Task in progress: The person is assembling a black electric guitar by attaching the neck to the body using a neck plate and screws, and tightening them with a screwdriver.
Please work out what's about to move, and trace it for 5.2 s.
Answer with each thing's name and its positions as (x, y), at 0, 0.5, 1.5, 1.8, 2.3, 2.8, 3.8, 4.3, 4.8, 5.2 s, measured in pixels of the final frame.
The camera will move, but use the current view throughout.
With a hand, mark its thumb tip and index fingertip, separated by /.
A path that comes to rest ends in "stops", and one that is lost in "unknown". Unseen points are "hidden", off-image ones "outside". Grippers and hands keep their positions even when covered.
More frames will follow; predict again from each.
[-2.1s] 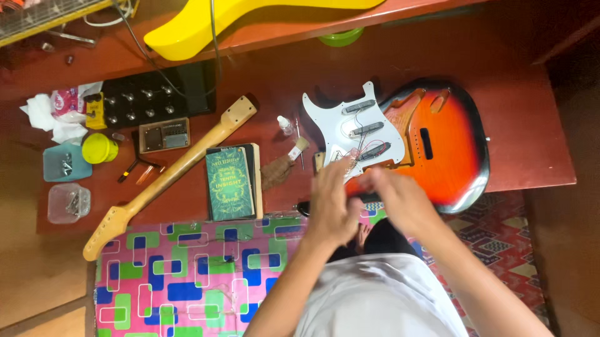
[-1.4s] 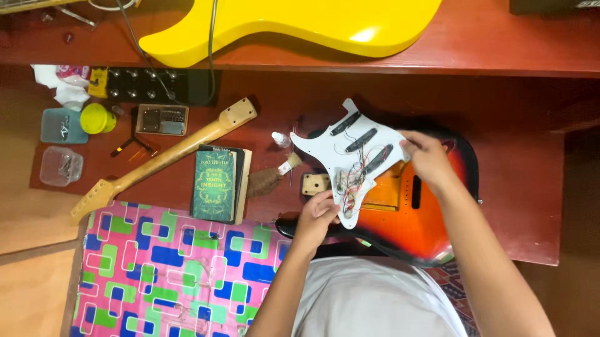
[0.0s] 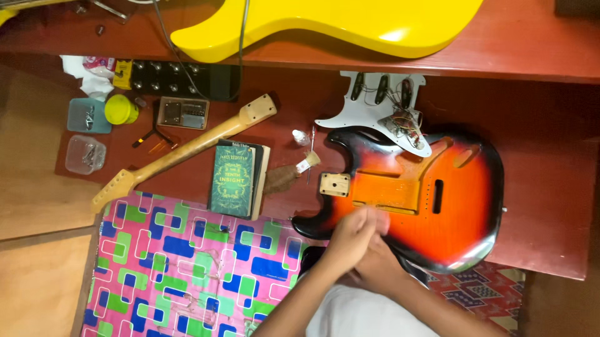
white pickguard with pickups: (380, 110) (380, 110) (380, 110) (380, 110) (380, 110) (380, 110) (391, 106) (398, 105) (401, 95) (401, 95)
sunburst guitar body with black back: (422, 197) (409, 197) (409, 197) (412, 202) (428, 206) (437, 200) (449, 217) (448, 204) (450, 206) (449, 209)
small white-capped bottle: (301, 138) (301, 138) (301, 138) (301, 138) (301, 138) (301, 138) (301, 138) (301, 138) (301, 138) (267, 132)
left hand: (371, 219)/(386, 220) (291, 282)/(288, 295) (292, 270)/(289, 270) (306, 290)/(320, 285) (315, 269)/(316, 269) (332, 164)/(335, 151) (362, 118)/(347, 106) (353, 130)/(351, 116) (312, 144)/(287, 114) (273, 132)/(270, 121)
right hand: (340, 270)/(341, 251) (309, 301)/(304, 303) (300, 254)/(303, 257) (307, 246)/(302, 204) (312, 265)/(319, 239) (341, 260)/(332, 242) (363, 271)/(353, 271) (345, 260)/(340, 243) (325, 250)/(328, 226) (298, 168)/(316, 147)

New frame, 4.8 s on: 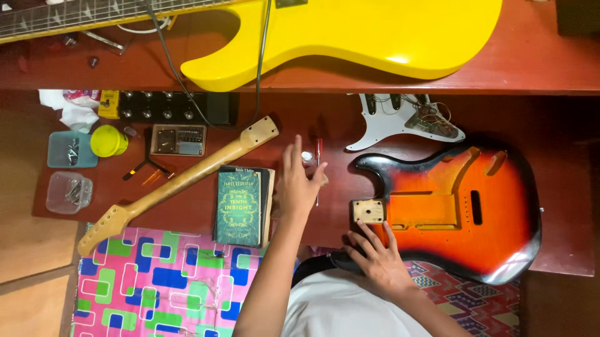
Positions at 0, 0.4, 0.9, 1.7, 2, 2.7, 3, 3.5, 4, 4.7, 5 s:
small white-capped bottle: (307, 157) (278, 156) (113, 190) (95, 172) (102, 169) stops
brush and red screwdriver bunch: (318, 164) (318, 164) (302, 178) (249, 196) (124, 201) (139, 175) (128, 169) (132, 160) stops
clear tub of screws: (68, 192) (68, 192) (68, 192) (68, 192) (68, 192) (68, 192) (68, 192) (68, 188) (68, 185) (62, 182) (62, 182)
left hand: (325, 165)/(297, 137) (287, 156)/(283, 145) (112, 191)/(112, 180) (92, 173)/(81, 158) (81, 195)/(91, 195) (102, 188)/(106, 179) (86, 191)/(82, 176) (78, 201)/(61, 188) (76, 194)/(78, 188) (70, 202)/(67, 194) (176, 201)/(165, 181)
right hand: (346, 272)/(346, 246) (309, 189)/(325, 166) (310, 179)/(334, 174) (258, 200)/(268, 203) (131, 203)/(137, 200) (122, 165)/(148, 171) (129, 156)/(153, 159) (127, 222)/(114, 200) (77, 170)/(90, 164) (75, 201)/(82, 197) (248, 179)/(244, 161)

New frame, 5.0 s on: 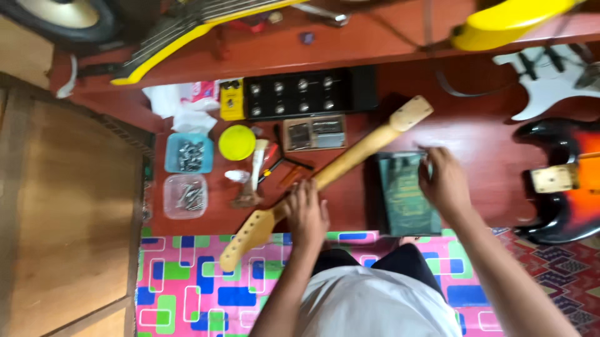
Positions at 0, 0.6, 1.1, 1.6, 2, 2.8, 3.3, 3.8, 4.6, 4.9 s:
sunburst guitar body with black back: (565, 180) (565, 180) (565, 180) (565, 180) (565, 180) outside outside outside outside outside
wooden guitar neck: (325, 178) (319, 177) (378, 191) (386, 185) (395, 184) (405, 184) (432, 181) (417, 185) stops
left hand: (325, 202)/(314, 181) (315, 193)/(313, 174) (356, 212)/(366, 188) (437, 229)/(397, 199) (461, 235)/(447, 203) (531, 192)/(539, 165) outside outside outside (570, 203)/(561, 217)
right hand: (422, 166)/(418, 147) (415, 129)/(408, 111) (505, 170)/(498, 139) (510, 191)/(510, 163) (524, 195)/(522, 164) (564, 242)/(544, 230) outside outside outside outside/(588, 98)

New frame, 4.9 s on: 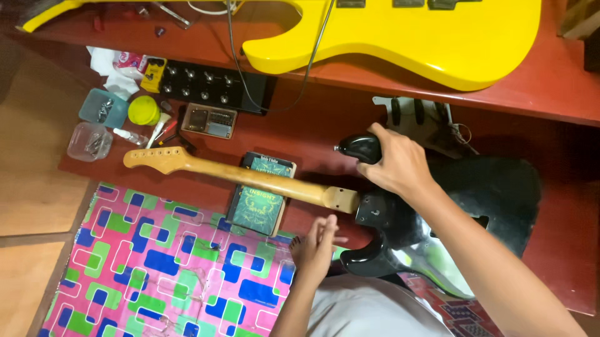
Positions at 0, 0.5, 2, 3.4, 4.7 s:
sunburst guitar body with black back: (450, 220) (425, 210) (419, 213) (430, 207) (427, 212)
wooden guitar neck: (241, 176) (233, 178) (229, 176) (229, 167) (230, 165)
left hand: (332, 217)/(337, 232) (326, 198)/(320, 195) (317, 213)/(310, 209) (338, 211)/(349, 181) (339, 209)/(347, 185)
right hand: (364, 168)/(370, 136) (346, 165)/(351, 143) (336, 214)/(340, 194) (370, 178)/(384, 146) (347, 225)/(351, 182)

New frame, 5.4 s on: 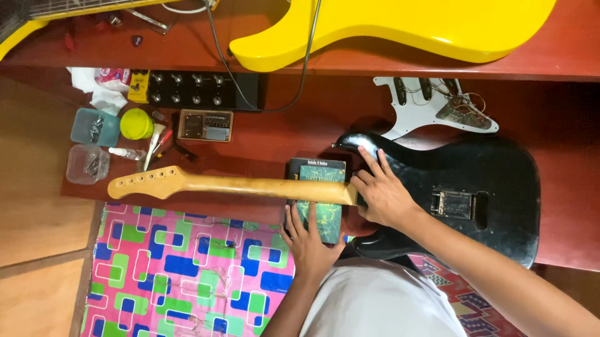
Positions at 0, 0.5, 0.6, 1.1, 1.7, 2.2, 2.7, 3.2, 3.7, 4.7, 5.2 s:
wooden guitar neck: (234, 185) (233, 186) (233, 183) (239, 172) (237, 177) stops
chrome neck plate: (193, 125) (193, 125) (193, 125) (193, 125) (193, 125) (193, 125) (193, 125) (193, 125) (195, 128) (333, 209) (382, 197)
left hand: (343, 235)/(312, 201) (345, 210)/(333, 185) (347, 207)/(344, 182) (351, 200)/(348, 175) (350, 206)/(348, 181) (352, 208)/(349, 183) (280, 205)/(276, 187) (169, 195)/(167, 198) (147, 181)/(147, 185) (334, 217)/(333, 206) (372, 213)/(371, 184)
right hand: (362, 206)/(356, 184) (367, 178)/(381, 132) (367, 185)/(380, 134) (372, 179)/(387, 130) (371, 184)/(387, 136) (372, 188)/(386, 139) (262, 159)/(269, 146) (196, 142)/(216, 123) (190, 136)/(210, 130) (333, 230)/(338, 196) (388, 214)/(388, 182)

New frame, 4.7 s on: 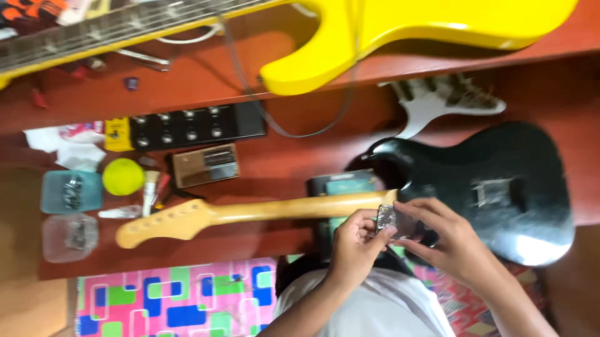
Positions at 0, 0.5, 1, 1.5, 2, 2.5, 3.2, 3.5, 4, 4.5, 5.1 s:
chrome neck plate: (396, 222) (432, 196) (435, 194) (435, 194) (427, 202) hidden hidden hidden hidden hidden hidden
left hand: (394, 229)/(386, 218) (419, 214)/(411, 185) (417, 213)/(413, 182) (418, 214)/(412, 182) (365, 237)/(375, 213) (135, 314)/(153, 307) (53, 285)/(50, 268) (47, 253)/(41, 243) (58, 246)/(48, 237) (48, 246)/(44, 237) (61, 235)/(55, 242)
right hand: (399, 245)/(394, 206) (437, 212)/(432, 180) (446, 210)/(441, 172) (444, 211)/(441, 171) (375, 246)/(370, 231) (143, 311)/(141, 300) (65, 279)/(69, 271) (74, 245)/(77, 241) (78, 231)/(77, 232) (95, 232)/(88, 230) (100, 229)/(100, 230)

